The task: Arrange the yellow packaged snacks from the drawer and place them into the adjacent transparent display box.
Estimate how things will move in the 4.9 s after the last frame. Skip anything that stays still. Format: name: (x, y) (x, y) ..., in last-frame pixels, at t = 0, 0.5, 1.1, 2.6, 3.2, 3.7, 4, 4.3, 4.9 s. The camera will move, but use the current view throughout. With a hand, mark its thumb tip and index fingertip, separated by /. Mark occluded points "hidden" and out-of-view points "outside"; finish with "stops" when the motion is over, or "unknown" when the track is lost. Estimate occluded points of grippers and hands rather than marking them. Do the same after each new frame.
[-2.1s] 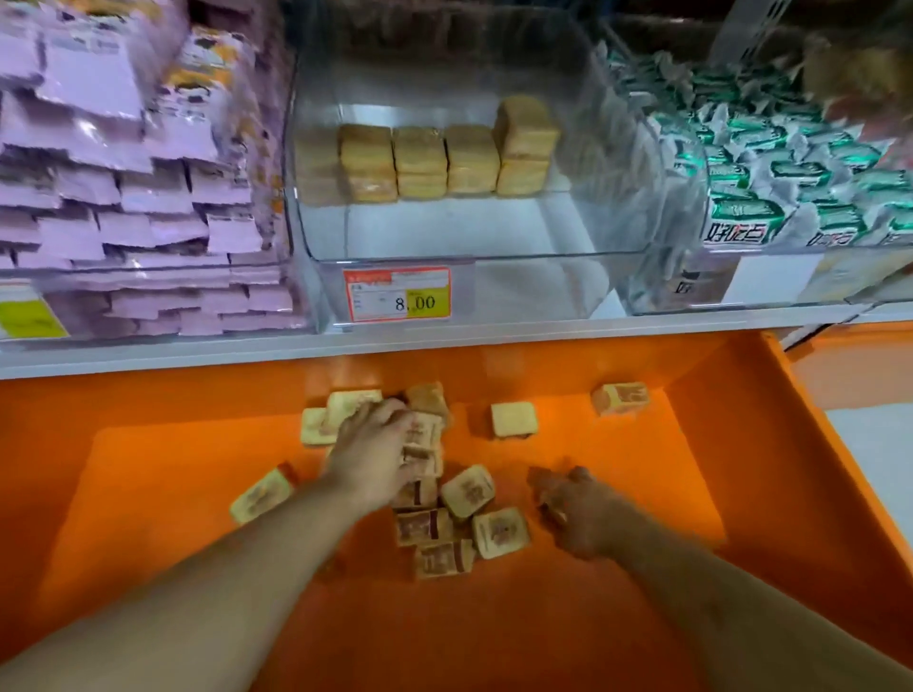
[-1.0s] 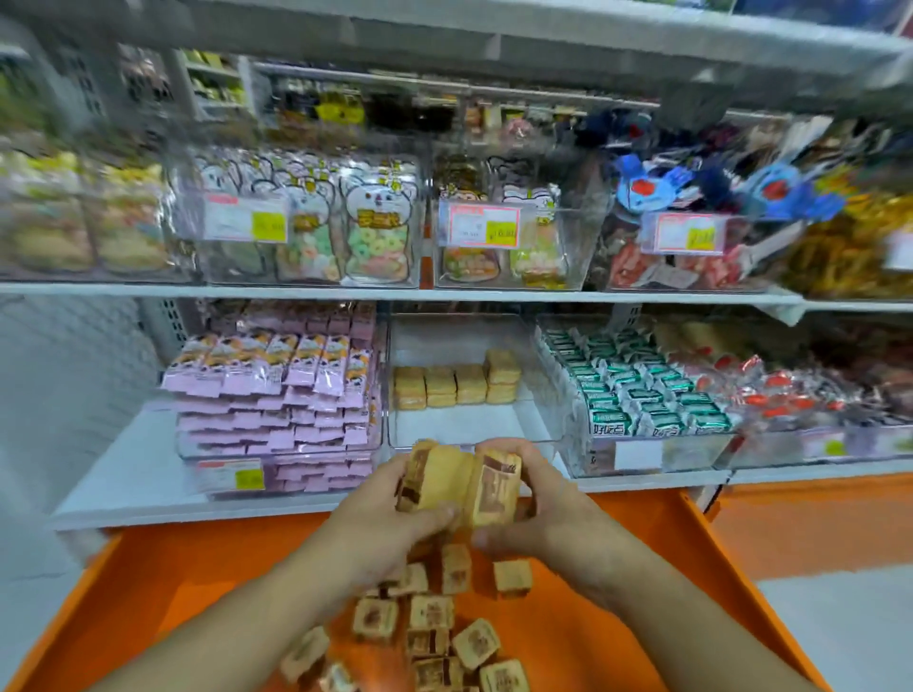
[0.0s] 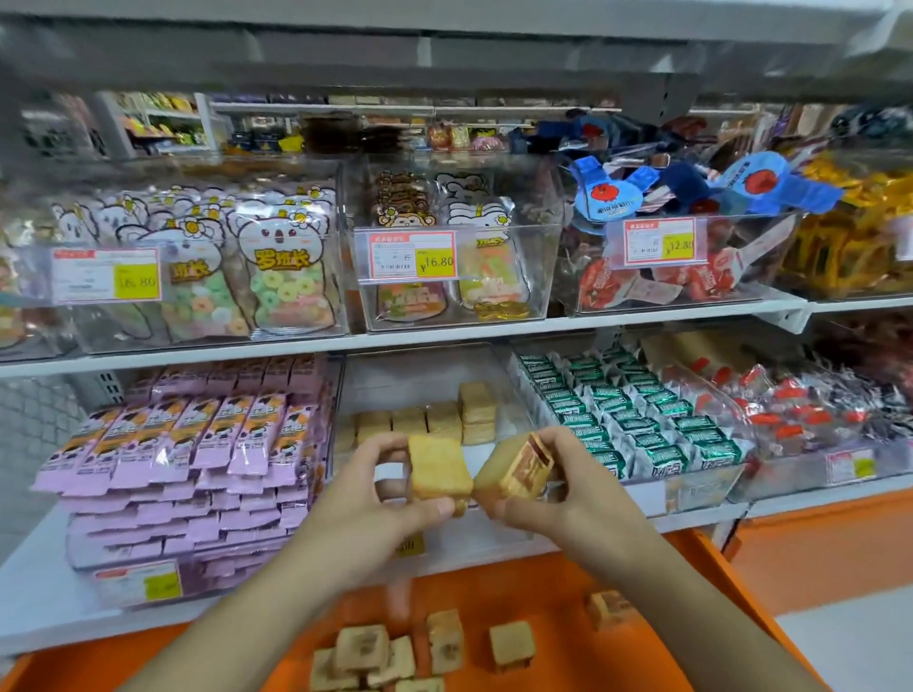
yellow wrapped snack block: (439, 469) (442, 416) (444, 403) hidden (443, 404) stops
yellow wrapped snack block: (514, 474) (520, 449) (525, 449) (408, 408) stops
left hand: (453, 511)/(423, 438) (466, 436)/(434, 394) (450, 421)/(423, 396) (395, 551)/(396, 510) (396, 557)/(398, 489) outside/(379, 659) outside outside outside
right hand: (489, 509)/(514, 456) (525, 480)/(528, 425) (529, 486)/(533, 415) (418, 431)/(407, 386) (422, 456)/(411, 409) outside/(453, 631) outside/(451, 677) outside outside/(474, 691)

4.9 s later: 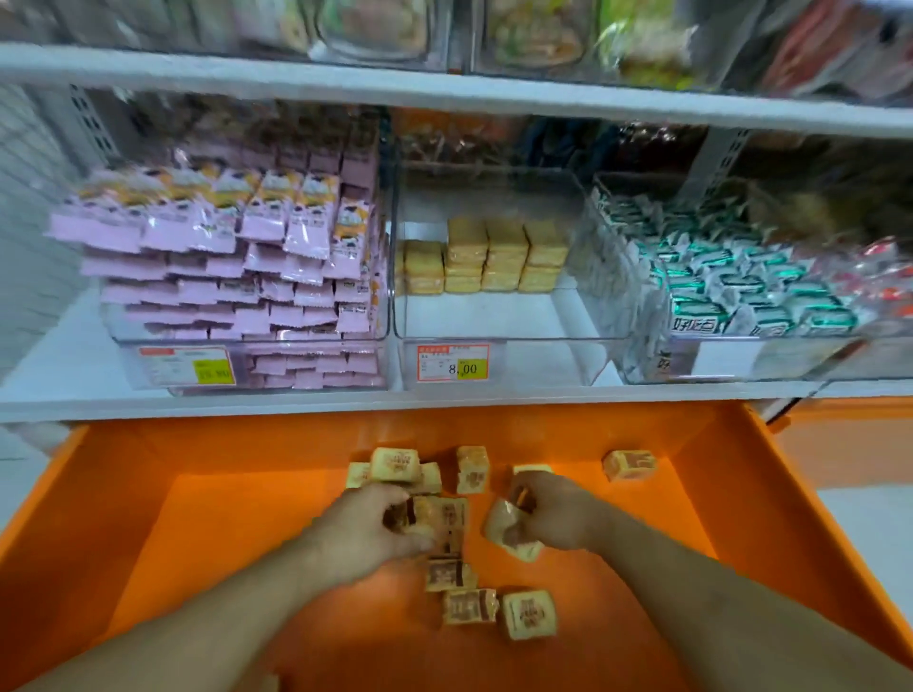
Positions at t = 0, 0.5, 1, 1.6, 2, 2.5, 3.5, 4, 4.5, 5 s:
yellow wrapped snack block: (511, 526) (555, 429) (529, 369) (542, 353) (528, 354) (504, 365) (461, 247) (426, 244) stops
yellow wrapped snack block: (432, 524) (454, 441) (453, 350) (455, 359) (428, 344) (411, 369) (398, 348) (406, 338) (436, 323) (437, 304)
left hand: (439, 545)/(424, 525) (466, 469)/(464, 418) (407, 363)/(444, 335) (489, 368)/(468, 359) (507, 373)/(493, 347) (489, 384)/(452, 353) (425, 375)/(418, 351) (431, 359)/(418, 342) (455, 327)/(451, 325) (437, 371)/(424, 293)
right hand: (506, 540)/(510, 509) (544, 435)/(545, 413) (515, 363)/(507, 350) (554, 372)/(528, 328) (555, 362)/(512, 318) (527, 351)/(492, 324) (443, 289)/(468, 216) (428, 269)/(432, 223) (440, 377)/(433, 279) (429, 332)/(444, 284)

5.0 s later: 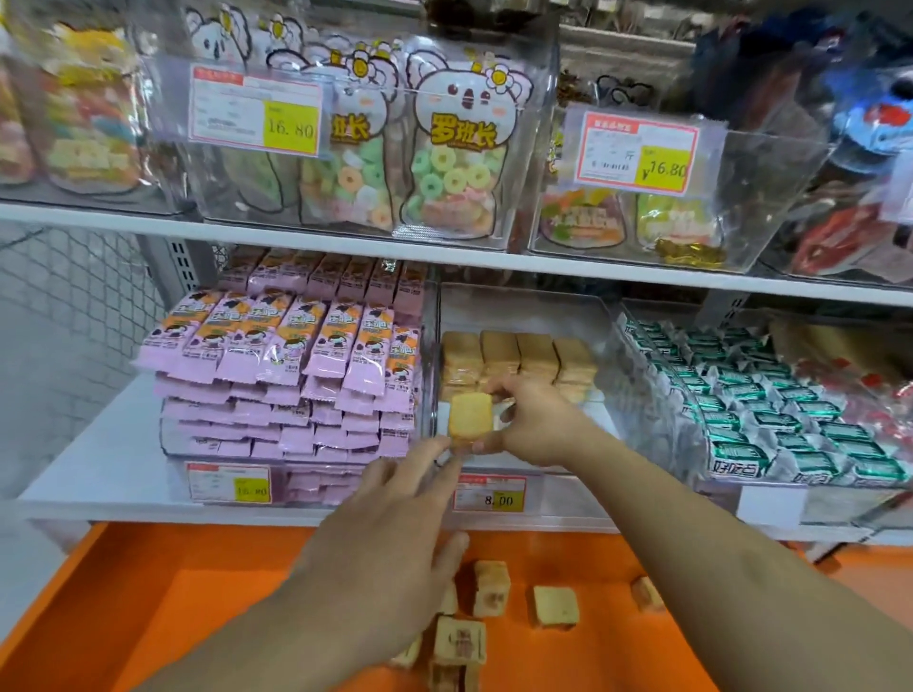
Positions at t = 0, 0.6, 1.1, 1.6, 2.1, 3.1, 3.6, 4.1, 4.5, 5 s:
yellow wrapped snack block: hidden hidden outside outside outside (564, 538) (551, 520) (546, 553) (562, 446) (498, 413)
yellow wrapped snack block: outside outside outside (323, 683) (329, 666) (483, 564) (484, 514) (467, 517) (448, 482) (447, 474)
left hand: (482, 517)/(470, 429) (473, 528)/(470, 439) (472, 616)/(477, 538) outside/(352, 639) outside/(344, 628) (475, 568)/(467, 522) (467, 461)/(495, 459) (517, 575)/(499, 524) (489, 510)/(484, 493) (474, 504)/(474, 487)
right hand: (463, 450)/(478, 399) (459, 437)/(503, 411) (507, 580)/(523, 532) outside outside/(517, 686) (568, 529)/(550, 509) (546, 528)/(538, 488) (504, 594)/(535, 457) (527, 492)/(547, 396) (485, 448)/(498, 396)

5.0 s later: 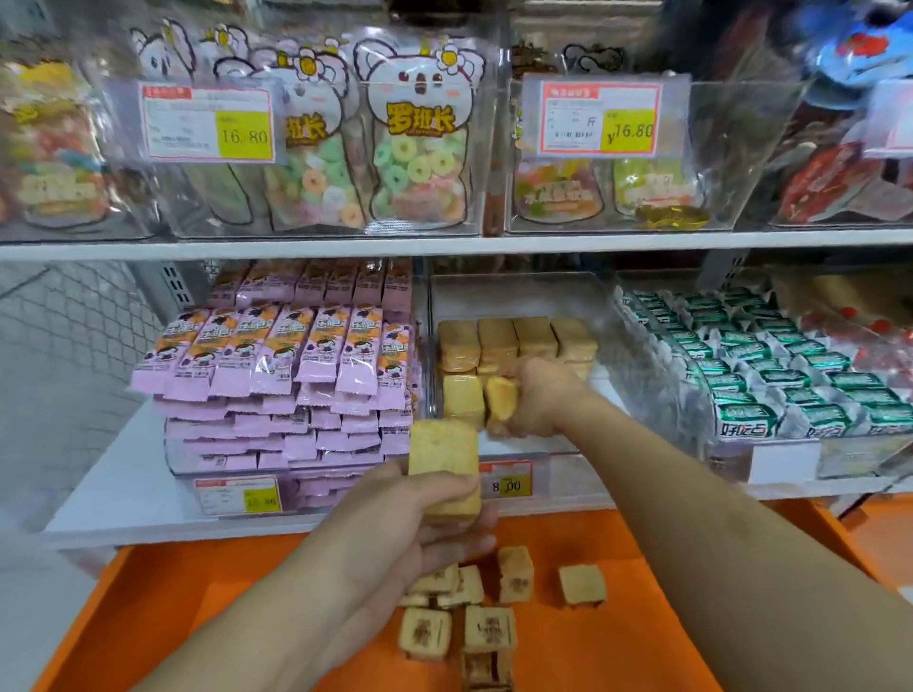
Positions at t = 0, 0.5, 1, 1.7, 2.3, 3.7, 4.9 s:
yellow wrapped snack block: (444, 465) (447, 470) (480, 444) (540, 393) (543, 404) hidden hidden
left hand: (477, 492)/(477, 476) (471, 503)/(478, 491) (513, 481)/(503, 456) (519, 492)/(504, 410) (513, 511)/(504, 419) (475, 522)/(467, 422) (472, 542)/(472, 442)
right hand: (491, 437)/(500, 383) (514, 419)/(507, 402) (551, 435)/(490, 376) (529, 434)/(528, 366) (555, 428)/(545, 374) (441, 420)/(393, 353) (450, 435)/(421, 348)

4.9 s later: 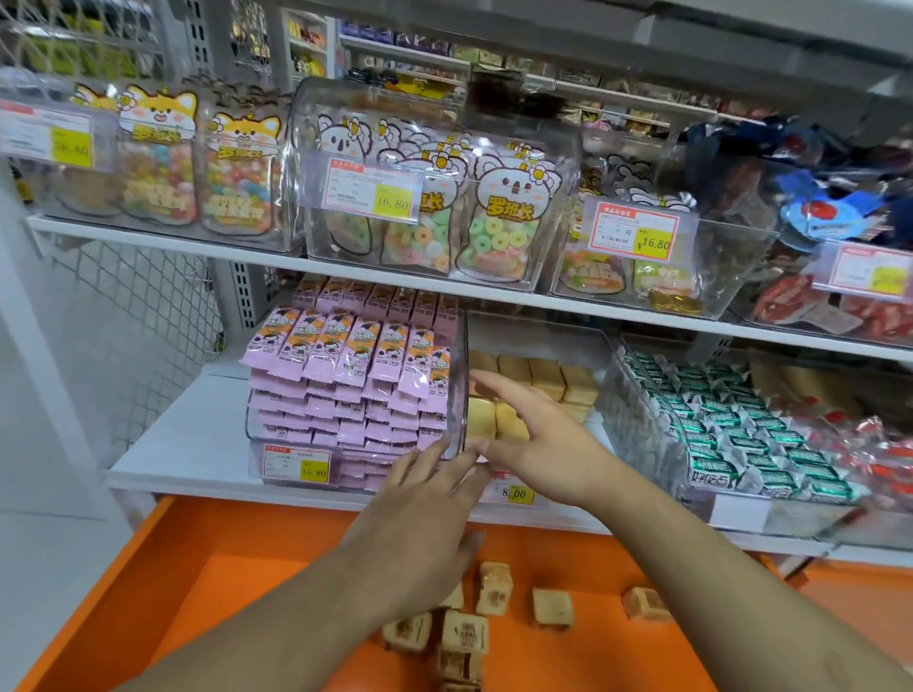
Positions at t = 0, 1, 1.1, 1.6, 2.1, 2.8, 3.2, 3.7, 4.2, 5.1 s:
yellow wrapped snack block: (407, 631) (407, 631) (407, 631) (404, 648) (514, 525) (540, 471) (581, 437) (597, 432) (582, 434) (586, 448)
yellow wrapped snack block: (552, 608) (552, 608) (544, 604) (546, 622) (606, 520) (608, 469) (653, 444) (706, 438) (702, 439) (648, 427)
left hand: (491, 524)/(499, 448) (408, 677)/(414, 604) (402, 680)/(413, 604) (405, 677)/(405, 616) (531, 534)/(522, 538) (551, 525)/(540, 435) (601, 487)/(595, 417) (628, 471)/(601, 427) (600, 461)/(578, 400) (654, 473)/(643, 400)
right hand: (483, 439)/(470, 368) (551, 651)/(551, 583) (544, 649)/(550, 589) (546, 658)/(545, 620) (600, 552)/(571, 502) (617, 458)/(578, 454) (649, 438)/(627, 435) (704, 429)/(683, 424) (699, 428)/(684, 425) (636, 463)/(657, 400)

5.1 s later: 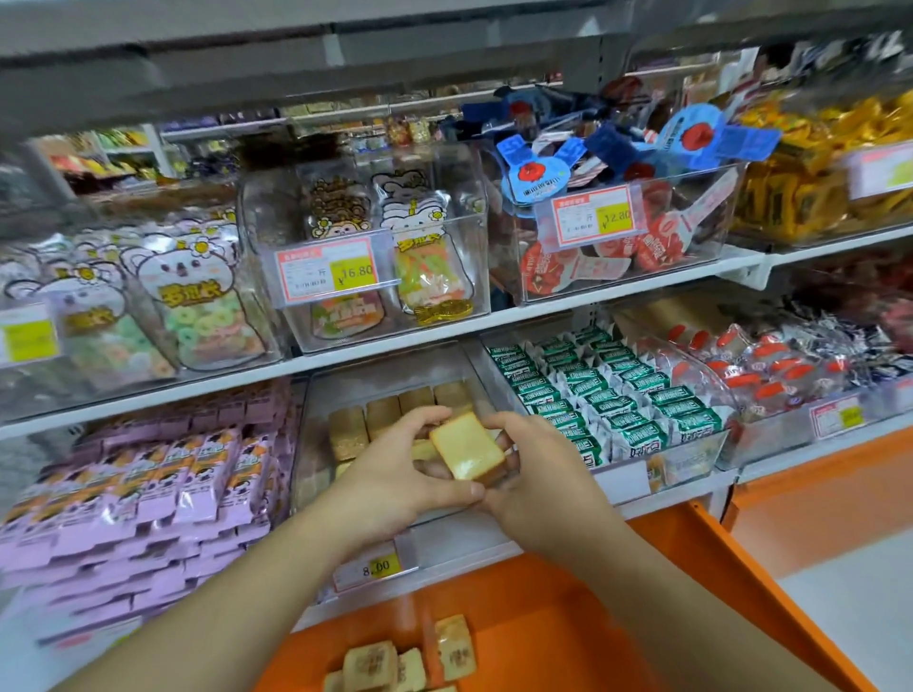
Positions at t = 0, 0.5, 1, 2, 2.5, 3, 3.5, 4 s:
yellow wrapped snack block: (615, 591) (615, 591) (615, 591) (615, 591) (604, 597) (579, 650) (464, 670) (416, 593)
yellow wrapped snack block: outside outside outside outside outside outside outside (306, 646)
left hand: (483, 499)/(463, 418) (466, 477)/(458, 423) (472, 455)/(453, 421) outside/(455, 671) outside outside outside (281, 685)/(305, 642)
right hand: (469, 492)/(474, 414) (527, 452)/(507, 423) (530, 454)/(514, 423) (608, 616)/(597, 606) (609, 625)/(598, 584) (562, 666)/(577, 633) (462, 690)/(462, 659) (318, 672)/(401, 595)

